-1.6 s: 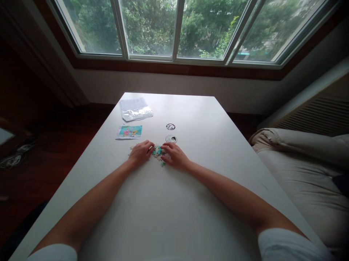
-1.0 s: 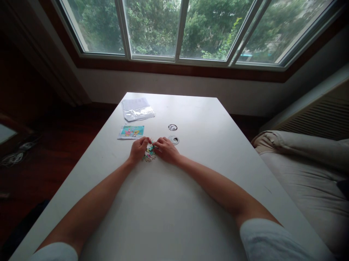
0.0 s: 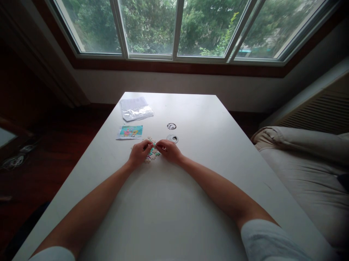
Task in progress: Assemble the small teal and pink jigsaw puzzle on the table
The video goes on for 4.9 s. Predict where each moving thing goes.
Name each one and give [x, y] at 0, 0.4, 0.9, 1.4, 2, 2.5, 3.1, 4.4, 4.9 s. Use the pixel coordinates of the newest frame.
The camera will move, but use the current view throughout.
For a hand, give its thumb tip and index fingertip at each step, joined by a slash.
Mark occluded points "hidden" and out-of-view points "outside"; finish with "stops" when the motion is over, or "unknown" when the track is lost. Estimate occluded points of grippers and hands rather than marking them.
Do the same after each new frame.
left hand: [153, 145]/[153, 147] [155, 149]/[154, 147] [153, 147]/[154, 147] [149, 143]/[152, 142] [152, 144]/[153, 145] [155, 147]/[154, 147] [140, 154]/[142, 145] [151, 156]/[153, 154] [154, 156]/[153, 156]
right hand: [157, 147]/[156, 148] [158, 148]/[156, 148] [156, 148]/[157, 149] [154, 152]/[154, 151] [157, 149]/[158, 150] [160, 145]/[161, 147] [163, 145]/[165, 147] [158, 156]/[158, 152] [156, 155]/[156, 152]

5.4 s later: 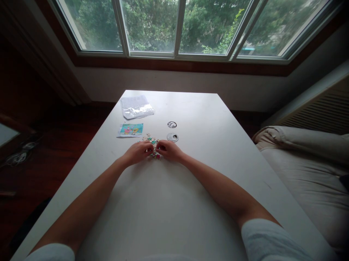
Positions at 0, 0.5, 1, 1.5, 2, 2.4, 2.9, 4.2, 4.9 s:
left hand: [152, 152]/[152, 153] [150, 150]/[149, 151] [153, 153]/[153, 153] [153, 148]/[154, 149] [150, 146]/[150, 148] [143, 147]/[144, 146] [144, 155]/[147, 152] [149, 155]/[154, 150] [149, 154]/[149, 153]
right hand: [158, 150]/[158, 150] [158, 158]/[159, 154] [159, 151]/[160, 152] [158, 149]/[160, 151] [158, 150]/[158, 148] [157, 155]/[158, 153] [159, 148]/[158, 148] stops

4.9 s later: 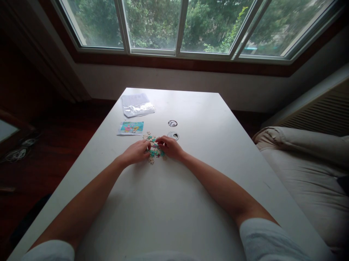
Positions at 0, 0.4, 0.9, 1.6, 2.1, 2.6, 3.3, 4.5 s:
left hand: [149, 153]/[149, 151] [149, 154]/[148, 152] [150, 149]/[151, 149] [152, 146]/[153, 146] [154, 146]/[154, 148] [151, 143]/[152, 141] [153, 145]/[156, 141] [147, 140]/[152, 138]
right hand: [160, 145]/[156, 143] [160, 146]/[156, 145] [159, 147]/[156, 146] [158, 146]/[158, 147] [160, 144]/[160, 145] [161, 141]/[161, 143] [162, 140]/[163, 142] [167, 136]/[164, 137]

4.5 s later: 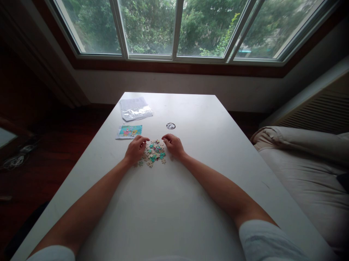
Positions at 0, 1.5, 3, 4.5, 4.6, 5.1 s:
left hand: [145, 143]/[150, 141] [147, 147]/[151, 145] [139, 147]/[137, 147] [146, 155]/[144, 156] [146, 154]/[143, 156] [147, 152]/[142, 155]
right hand: [165, 139]/[162, 140] [161, 143]/[158, 142] [162, 150]/[166, 147] [159, 148]/[157, 145] [158, 147]/[157, 145] [159, 145]/[157, 142]

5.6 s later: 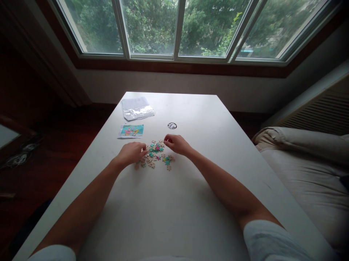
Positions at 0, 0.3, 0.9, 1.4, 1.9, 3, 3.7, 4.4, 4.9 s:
left hand: [148, 151]/[144, 153] [141, 157]/[138, 153] [141, 167]/[142, 156] [139, 161]/[143, 157] [142, 155]/[145, 152] [140, 161]/[141, 159] [146, 155]/[147, 157] [134, 167]/[136, 163] [143, 157]/[142, 159]
right hand: [165, 143]/[165, 144] [168, 166]/[169, 157] [163, 153]/[163, 152] [163, 146]/[161, 144] [164, 164]/[168, 159] [159, 154]/[161, 153] [161, 156]/[159, 156] [166, 142]/[164, 142] [166, 142]/[164, 142]

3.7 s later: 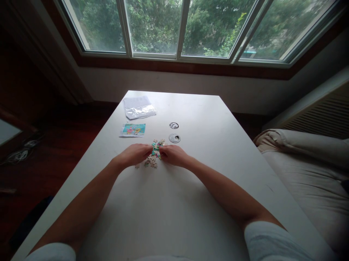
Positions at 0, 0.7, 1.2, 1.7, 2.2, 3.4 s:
left hand: [148, 154]/[149, 156] [137, 167]/[138, 162] [146, 156]/[145, 158] [152, 158]/[155, 147] [152, 152]/[153, 151] [150, 146]/[150, 146]
right hand: [163, 155]/[162, 156] [169, 142]/[166, 142] [169, 142]/[167, 142] [160, 153]/[160, 141] [161, 150]/[159, 149] [163, 144]/[164, 145]

